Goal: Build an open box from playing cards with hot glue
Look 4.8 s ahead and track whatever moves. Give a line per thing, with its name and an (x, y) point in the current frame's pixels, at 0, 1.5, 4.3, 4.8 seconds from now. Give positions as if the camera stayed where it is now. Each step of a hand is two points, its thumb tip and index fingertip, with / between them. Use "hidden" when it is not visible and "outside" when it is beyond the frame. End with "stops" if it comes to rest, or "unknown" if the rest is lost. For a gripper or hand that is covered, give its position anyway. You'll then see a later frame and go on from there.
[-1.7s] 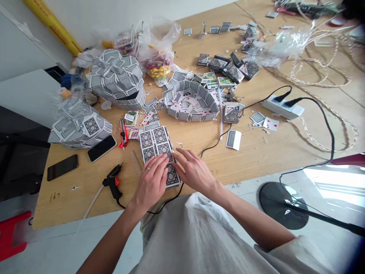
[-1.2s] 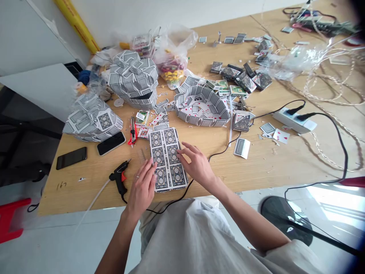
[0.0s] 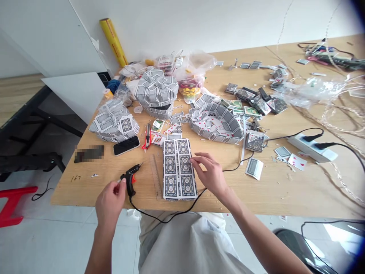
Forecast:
black hot glue gun: (129, 177) (151, 183) hidden (160, 160)
left hand: (126, 181)/(122, 191) (152, 192)/(153, 182) unknown
right hand: (193, 161)/(189, 162) (183, 163)/(184, 166) stops

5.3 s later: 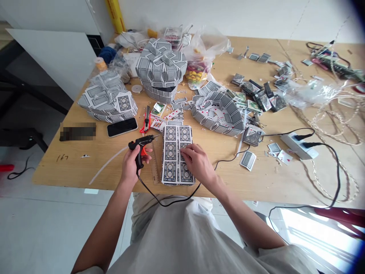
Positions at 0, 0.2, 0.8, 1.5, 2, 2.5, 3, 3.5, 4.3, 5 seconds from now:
black hot glue gun: (140, 145) (139, 149) (140, 153) (139, 163) (163, 176) (171, 159) (175, 131) (189, 136) (211, 143) (200, 146)
left hand: (141, 145)/(145, 147) (139, 149)/(143, 151) (140, 154)/(144, 156) (141, 166)/(142, 168) (167, 180)/(158, 175) (175, 165)/(168, 160) (176, 141)/(166, 136) unknown
right hand: (183, 153)/(178, 153) (185, 157)/(176, 153) (187, 163)/(179, 158) (178, 148)/(173, 147) (176, 142)/(172, 144) (177, 139)/(171, 142) (183, 138)/(176, 139) (206, 134)/(203, 138) (205, 148)/(203, 152) (195, 150)/(197, 158)

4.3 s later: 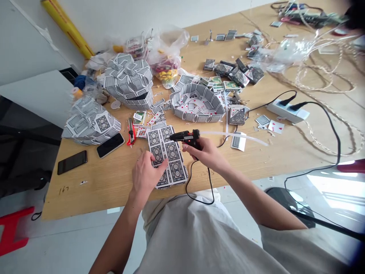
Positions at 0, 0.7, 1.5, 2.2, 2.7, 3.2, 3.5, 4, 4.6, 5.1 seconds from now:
black hot glue gun: (188, 138) (183, 143) (182, 144) (182, 146) (180, 144) (181, 144) (182, 147) (184, 151) (185, 155) (185, 157)
right hand: (182, 145)/(186, 149) (177, 149)/(182, 155) (176, 150)/(184, 156) (176, 152)/(185, 157) (175, 149)/(183, 155) (176, 150)/(184, 156) (177, 153)/(185, 158) (178, 157)/(187, 162) (179, 161)/(189, 166) (179, 162)/(190, 168)

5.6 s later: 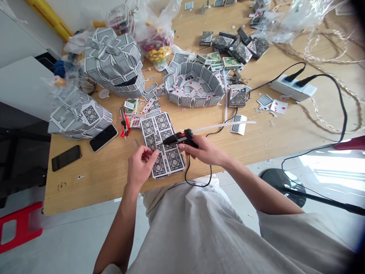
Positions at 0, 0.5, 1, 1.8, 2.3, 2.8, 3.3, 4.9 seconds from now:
rectangular playing-card box: (163, 145) (163, 145) (163, 145) (163, 145) (162, 146) (157, 142) (149, 141) (165, 150)
black hot glue gun: (182, 138) (197, 120) (192, 121) stops
left hand: (158, 151)/(152, 156) (155, 148)/(158, 141) (157, 150)/(160, 140) (155, 149)/(159, 145) (148, 148)/(142, 141) (149, 147)/(142, 139) (118, 158)/(130, 149) (174, 168)/(173, 164)
right hand: (179, 146)/(182, 151) (191, 122)/(195, 131) (193, 127)/(194, 128) (182, 135)/(178, 128) (166, 143)/(165, 130) (167, 141)/(166, 124) (181, 145)/(178, 136) (164, 138)/(160, 141)

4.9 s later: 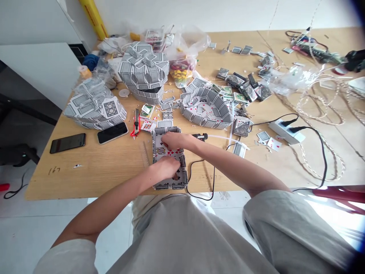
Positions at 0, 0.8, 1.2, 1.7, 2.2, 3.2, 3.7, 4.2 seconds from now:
rectangular playing-card box: (169, 158) (169, 157) (170, 158) (168, 157) (169, 157) (168, 155) (168, 156) (160, 159)
black hot glue gun: (200, 137) (200, 137) (200, 137) (200, 137) (200, 137) (199, 140) (200, 140) (210, 139)
left hand: (175, 177)/(175, 174) (166, 158)/(159, 140) (166, 159)/(160, 141) (170, 178)/(170, 181) (177, 168)/(174, 168) (180, 172)/(173, 172) (180, 188)/(179, 188) (160, 188)/(157, 182)
right hand: (171, 147)/(167, 148) (175, 139)/(173, 122) (175, 139)/(173, 123) (175, 139)/(173, 124) (175, 140)/(173, 122) (194, 139)/(191, 136) (205, 147)/(203, 143) (195, 145)/(195, 144)

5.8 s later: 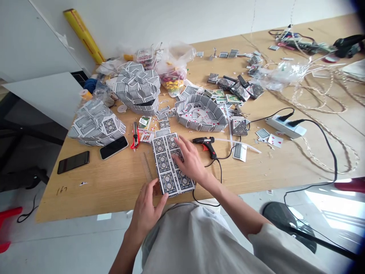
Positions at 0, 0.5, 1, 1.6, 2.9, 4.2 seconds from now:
single black-backed playing card: (109, 126) (109, 126) (109, 126) (111, 126) (174, 164) (167, 145)
left hand: (165, 193)/(159, 180) (168, 188)/(160, 169) (158, 180)/(154, 167) (114, 134)/(113, 127) (163, 176)/(169, 168) (168, 150)/(165, 138)
right hand: (173, 156)/(172, 142) (166, 167)/(163, 152) (167, 166)/(164, 152) (167, 166)/(164, 152) (177, 159)/(176, 161) (169, 139)/(165, 135)

